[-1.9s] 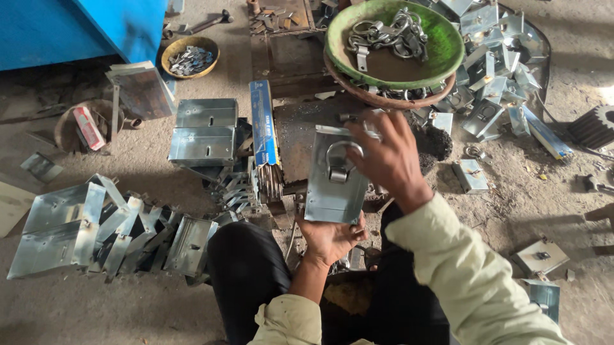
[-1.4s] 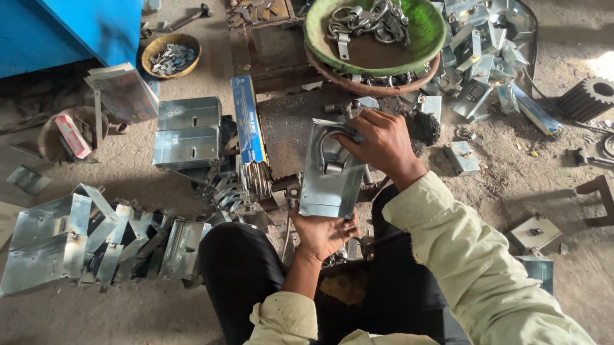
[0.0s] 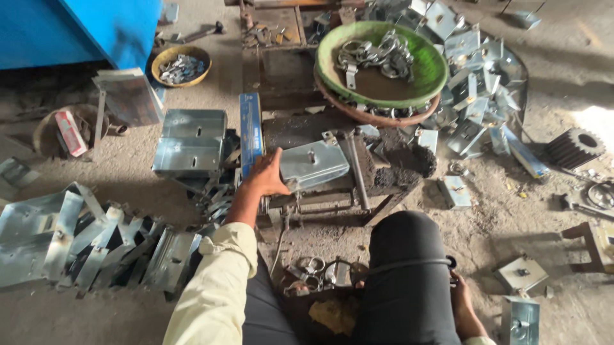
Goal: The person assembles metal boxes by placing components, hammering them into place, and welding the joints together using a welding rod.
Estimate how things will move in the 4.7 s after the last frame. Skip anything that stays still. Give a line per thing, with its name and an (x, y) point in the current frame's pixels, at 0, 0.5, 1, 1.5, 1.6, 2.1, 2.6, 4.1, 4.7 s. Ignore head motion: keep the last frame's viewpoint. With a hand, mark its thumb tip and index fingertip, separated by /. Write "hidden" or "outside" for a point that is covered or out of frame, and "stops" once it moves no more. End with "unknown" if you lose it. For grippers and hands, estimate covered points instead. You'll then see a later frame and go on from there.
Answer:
red and black welding electrode holder: (452, 268) (479, 187) (375, 187) (370, 188) (370, 188) (370, 186) (371, 184) (298, 199) (293, 199)
left hand: (291, 194)/(276, 146) (277, 190)/(261, 154) (258, 189)/(250, 174) (263, 188)/(261, 177) (264, 189)/(262, 179) (263, 188)/(263, 179) (263, 189)/(264, 180) (226, 187)/(223, 182) (225, 186)/(222, 184)
right hand: (454, 269)/(431, 278) (477, 196)/(469, 181) (357, 212)/(387, 181) (355, 212)/(381, 180) (356, 211)/(381, 179) (356, 209)/(381, 178) (359, 209)/(381, 176) (306, 241)/(297, 206) (301, 240)/(288, 199)

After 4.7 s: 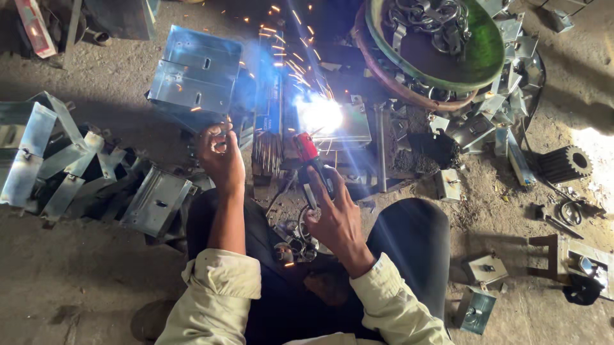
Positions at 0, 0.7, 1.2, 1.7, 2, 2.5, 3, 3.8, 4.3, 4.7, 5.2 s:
galvanized metal box with ring handle: (335, 126) (335, 126) (335, 126) (335, 126) (335, 126) (333, 122) (403, 155) (496, 269) hidden hidden hidden
red and black welding electrode holder: (313, 168) (314, 169) (312, 165) (373, 177) (526, 230) (447, 265) (455, 265) (455, 265) hidden hidden hidden
slotted galvanized metal box: (157, 201) (157, 201) (157, 201) (157, 201) (157, 201) (157, 201) (157, 201) (157, 201) (157, 201) (171, 197) (204, 135)
left hand: (230, 132)/(227, 128) (230, 134)/(228, 129) (228, 132)/(227, 129) (224, 130)/(229, 124) (288, 136)/(281, 107) (309, 152)/(294, 100) (378, 174)/(376, 173) (204, 164)/(209, 157) (190, 217)/(180, 210) (186, 220)/(185, 216) (166, 150)/(157, 139)
right hand: (310, 213)/(311, 167) (311, 213)/(311, 168) (310, 211)/(310, 167) (352, 212)/(383, 187) (544, 245)/(527, 222) (448, 267)/(446, 265) (412, 232)/(423, 213) (510, 267)/(513, 267) unknown

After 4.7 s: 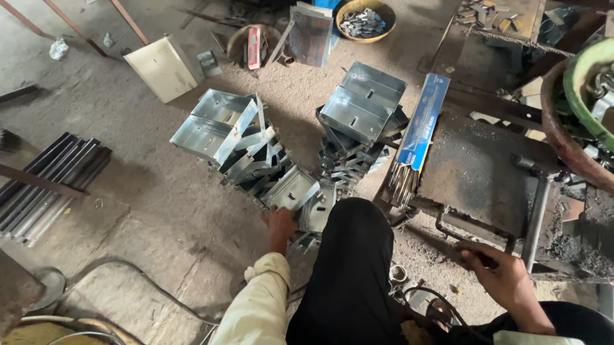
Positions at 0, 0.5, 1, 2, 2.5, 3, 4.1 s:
slotted galvanized metal box: (291, 192) (348, 151) (497, 176) (485, 224) (506, 218) (506, 218) (484, 214)
metal ring with strap clip: hidden hidden hidden hidden outside (477, 227) (482, 224)
steel hammer: (537, 213) (537, 213) (537, 213) (537, 213) (537, 213) (537, 213) (525, 200)
left hand: (292, 215)/(292, 211) (312, 153)/(309, 142) (441, 186)/(469, 172) (480, 280)/(509, 273) (505, 217)/(498, 195) (496, 213)/(476, 217) (476, 264)/(487, 244)
right hand: (465, 259)/(461, 246) (491, 251)/(493, 240) (540, 240)/(547, 225) outside outside (495, 243)/(496, 247) (508, 235)/(519, 237)

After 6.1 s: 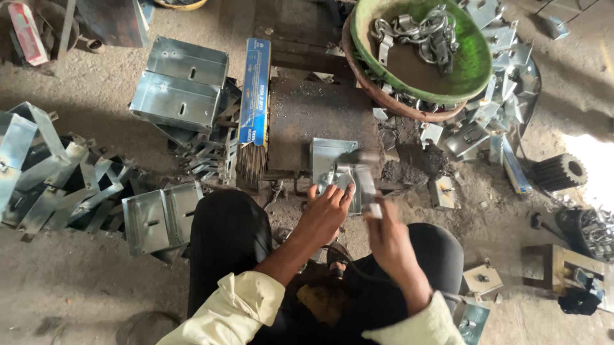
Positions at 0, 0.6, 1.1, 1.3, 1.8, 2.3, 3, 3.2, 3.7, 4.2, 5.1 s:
slotted galvanized metal box: (335, 172) (351, 140) (321, 135) (324, 134) (325, 132) (324, 127) (323, 134) (320, 132) (307, 119) (315, 125) (322, 136)
steel hammer: (368, 187) (381, 188) (439, 200) (527, 279) (359, 173) (378, 164) (355, 176) (369, 169) (368, 154) stops
left hand: (334, 214)/(346, 193) (342, 134)/(325, 144) (334, 99)/(315, 110) (337, 97)/(319, 114) (336, 95)/(323, 105) (335, 93)/(320, 109) (335, 97)/(322, 116) (333, 94)/(318, 113) (298, 79)/(295, 101) (293, 145)/(289, 152) (326, 128)/(323, 121)
right hand: (378, 216)/(385, 199) (365, 206)/(381, 194) (409, 233)/(419, 229) (460, 273)/(436, 253) (353, 209)/(361, 200) (367, 194)/(371, 187) (360, 197)/(363, 190) (368, 168)/(370, 169) (484, 230)/(473, 241) (442, 294)/(414, 295) (467, 214)/(489, 207)

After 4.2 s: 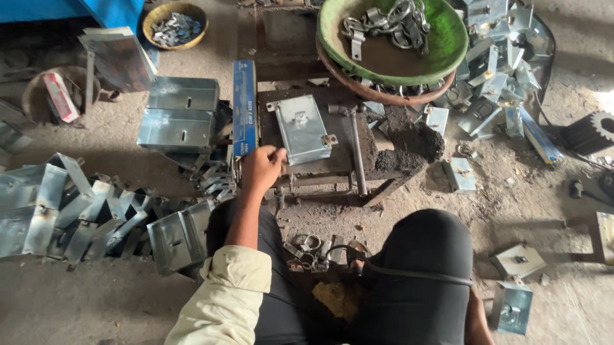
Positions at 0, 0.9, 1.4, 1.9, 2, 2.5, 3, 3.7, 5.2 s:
red and black welding electrode holder: hidden (474, 163) (410, 179) (387, 178) (387, 176) (380, 176) (371, 176) (363, 175) (357, 177)
slotted galvanized metal box: (302, 129) (311, 138) stops
left hand: (286, 152)/(284, 159) (315, 130)/(311, 124) (320, 141)/(306, 124) (310, 131)/(308, 124) (309, 132)/(309, 127) (307, 130)/(309, 124) (308, 128)/(309, 127) (309, 127)/(309, 124) (308, 129)/(311, 122)
right hand: (471, 278)/(442, 282) (463, 189)/(487, 178) (398, 196)/(424, 182) (370, 198)/(399, 181) (371, 196)/(400, 178) (361, 197)/(390, 179) (353, 197)/(382, 180) (344, 198)/(372, 179) (337, 198)/(365, 178)

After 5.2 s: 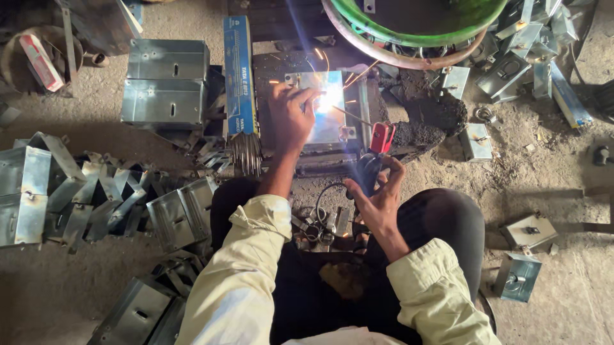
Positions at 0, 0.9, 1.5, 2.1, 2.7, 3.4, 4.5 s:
red and black welding electrode holder: (372, 160) (535, 208) (498, 266) (498, 266) (498, 266) (498, 266) (527, 177)
slotted galvanized metal box: (321, 109) (321, 109) (321, 109) (332, 111) (309, 136) (325, 141) (319, 110)
metal ring with strap clip: hidden hidden hidden hidden (307, 159) (321, 163) hidden
left hand: (313, 98)/(317, 90) (313, 98)/(313, 92) (317, 139)/(269, 108) (355, 149)/(300, 129) (250, 187)/(312, 158) (274, 180)/(306, 164) (291, 144)/(273, 127)
right hand: (348, 182)/(382, 159) (553, 221)/(544, 189) (522, 250)/(517, 252) (484, 246)/(477, 246) (331, 250)/(336, 222) (316, 233)/(310, 189) (545, 190)/(535, 172)

